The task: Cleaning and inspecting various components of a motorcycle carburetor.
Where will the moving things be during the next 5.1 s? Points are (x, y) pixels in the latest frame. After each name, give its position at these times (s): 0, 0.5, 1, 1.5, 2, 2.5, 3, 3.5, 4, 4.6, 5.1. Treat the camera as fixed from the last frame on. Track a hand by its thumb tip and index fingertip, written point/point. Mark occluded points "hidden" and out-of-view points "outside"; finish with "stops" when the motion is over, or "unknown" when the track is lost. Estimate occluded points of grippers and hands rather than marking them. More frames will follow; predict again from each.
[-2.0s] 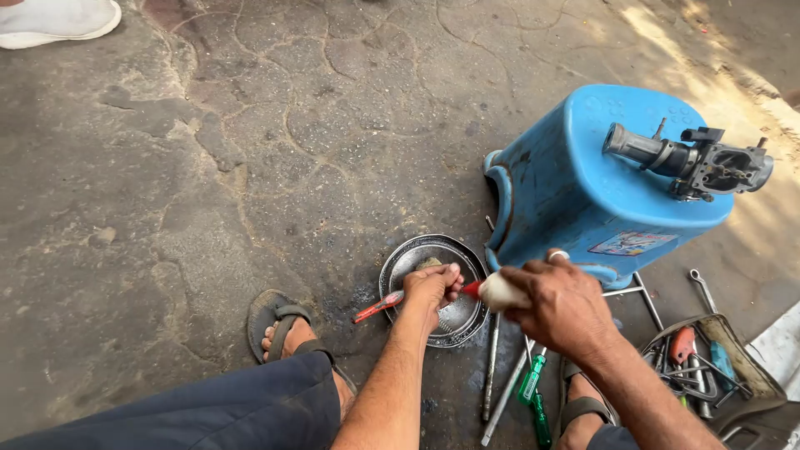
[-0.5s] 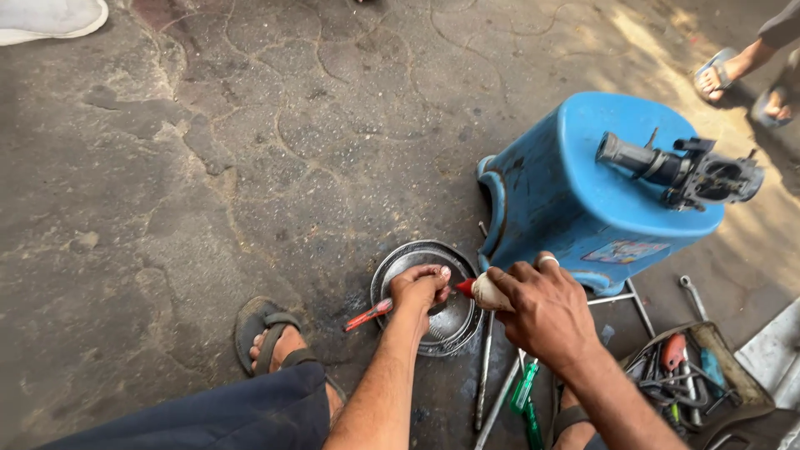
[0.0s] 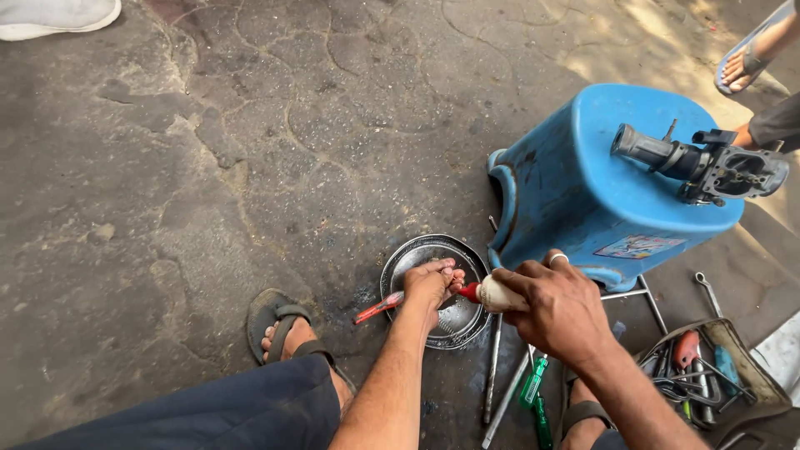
right hand: (513, 314)/(497, 269) (501, 323)/(490, 272) (501, 305)/(497, 264) (500, 307)/(506, 269) (495, 310)/(500, 270) (490, 305)/(498, 270) (487, 304)/(495, 269) (490, 304)/(494, 267) (484, 302)/(495, 264) (494, 302)/(498, 261) (494, 316)/(488, 272)

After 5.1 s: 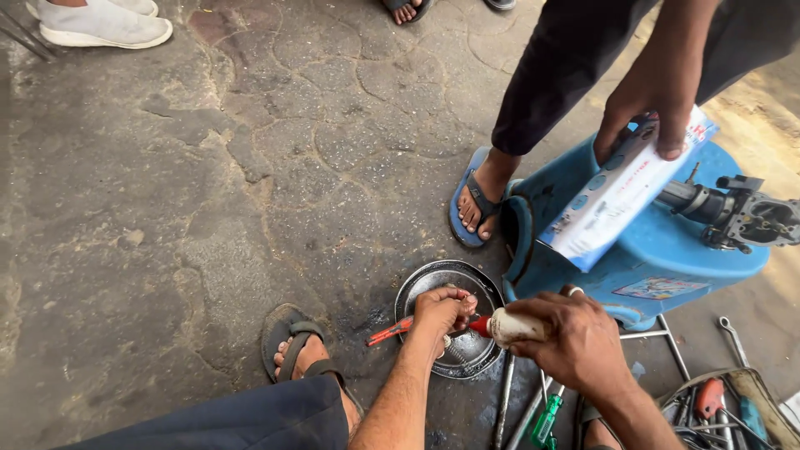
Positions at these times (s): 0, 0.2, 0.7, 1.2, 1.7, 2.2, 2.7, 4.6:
white squeeze bottle with red nozzle: (514, 328) (511, 326) (506, 324) (512, 319) (506, 330) (504, 333) (532, 325) (652, 373)
right hand: (515, 349)/(511, 304) (509, 343)/(510, 302) (499, 351)/(499, 309) (503, 340)/(506, 301) (499, 348)/(507, 313) (494, 360)/(497, 317) (531, 351)/(540, 312) (553, 410)/(556, 388)

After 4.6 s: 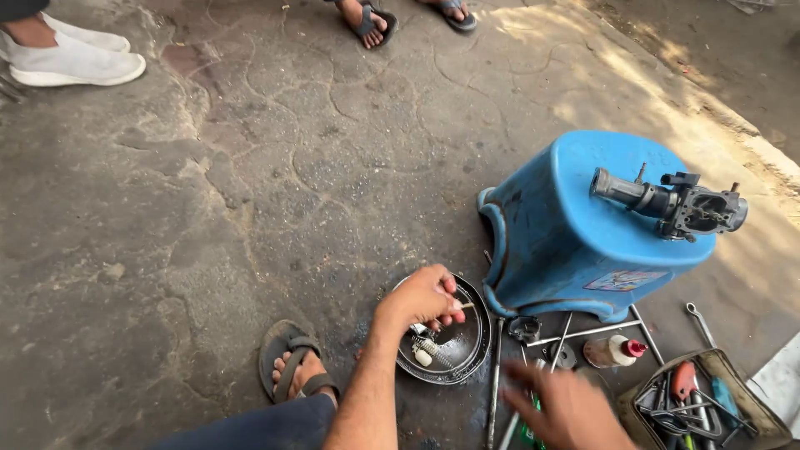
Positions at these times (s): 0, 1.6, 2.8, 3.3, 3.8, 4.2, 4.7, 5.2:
grey metal carburetor body: (674, 206) (674, 206) (674, 206) (699, 207) (660, 163) (428, 238) (450, 293) (435, 296)
left hand: (456, 307)/(454, 294) (459, 298)/(451, 286) (446, 260)/(426, 241) (706, 258)/(732, 165) (672, 216)/(674, 126) (462, 294)/(433, 205) (499, 367)/(470, 292) (420, 264)/(438, 270)
right hand: (538, 394)/(540, 374) (689, 391)/(663, 351) (535, 359)/(536, 363) unknown

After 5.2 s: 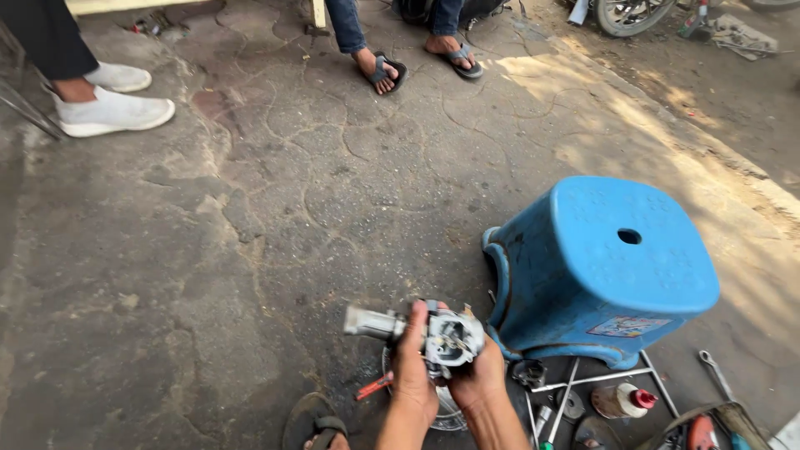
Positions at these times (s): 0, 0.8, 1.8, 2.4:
grey metal carburetor body: (432, 335) (388, 313) (397, 321) (397, 322)
small brass jet: hidden (470, 326) (458, 336) (426, 329)
left hand: (416, 304)/(435, 309) (389, 295)/(388, 300) (404, 303)/(396, 308) (412, 306)/(406, 311)
right hand: (473, 317)/(460, 309) (479, 327)/(478, 320) (470, 340)/(468, 329) (438, 340)/(439, 330)

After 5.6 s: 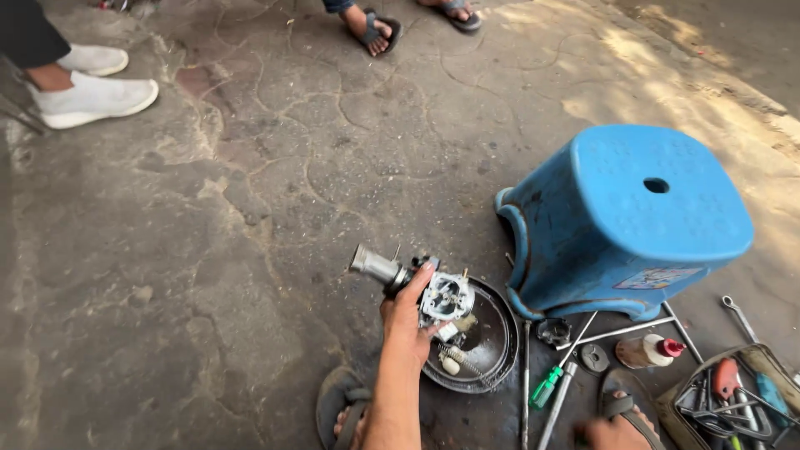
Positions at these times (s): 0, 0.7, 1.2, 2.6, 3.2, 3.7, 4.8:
grey metal carburetor body: (426, 288) (431, 280) (422, 263) (433, 284) stops
long screwdriver with dark green handle: hidden (579, 382) outside (595, 382) (584, 376) (581, 374) (578, 368)
left hand: (428, 269)/(423, 270) (437, 259)/(429, 259) (435, 240)/(424, 241) (447, 266)/(426, 259) (453, 266)/(431, 258) (454, 267)/(432, 258) (461, 269)/(434, 257)

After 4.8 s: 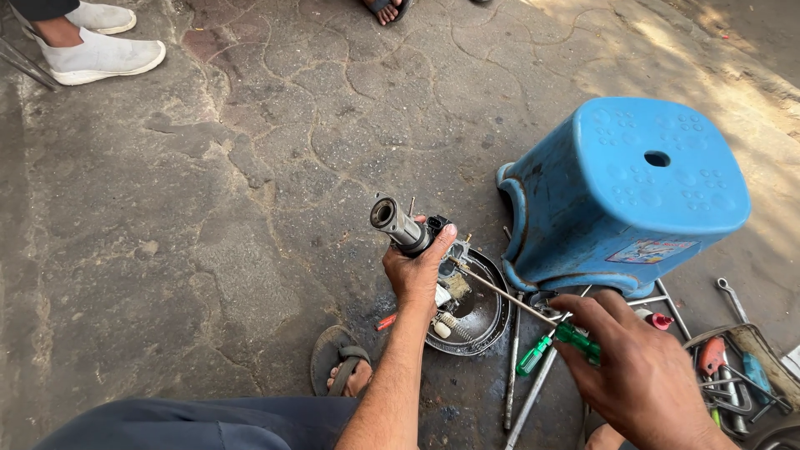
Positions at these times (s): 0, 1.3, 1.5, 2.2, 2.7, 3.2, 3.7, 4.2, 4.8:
grey metal carburetor body: (429, 244) (428, 241) (427, 241) (427, 230) (424, 227) (454, 221) (419, 228) stops
long screwdriver with dark green handle: (558, 328) (558, 324) (559, 318) (560, 331) (557, 326) (529, 345) (560, 321) (553, 316) (548, 319)
left hand: (452, 231)/(427, 220) (451, 227)/(425, 215) (451, 227)/(426, 214) (453, 225)/(428, 211) (453, 224)/(430, 210) (483, 231)/(452, 221) (443, 218)/(423, 221) (452, 223)/(429, 227) (453, 225)/(429, 229)
right hand: (556, 344)/(559, 307) (559, 328)/(559, 307) (553, 339)/(559, 305) (558, 354)/(552, 321) (561, 333)/(555, 311) (533, 341)/(527, 337) (573, 354)/(566, 319) (576, 363)/(554, 317) (583, 367)/(544, 318)

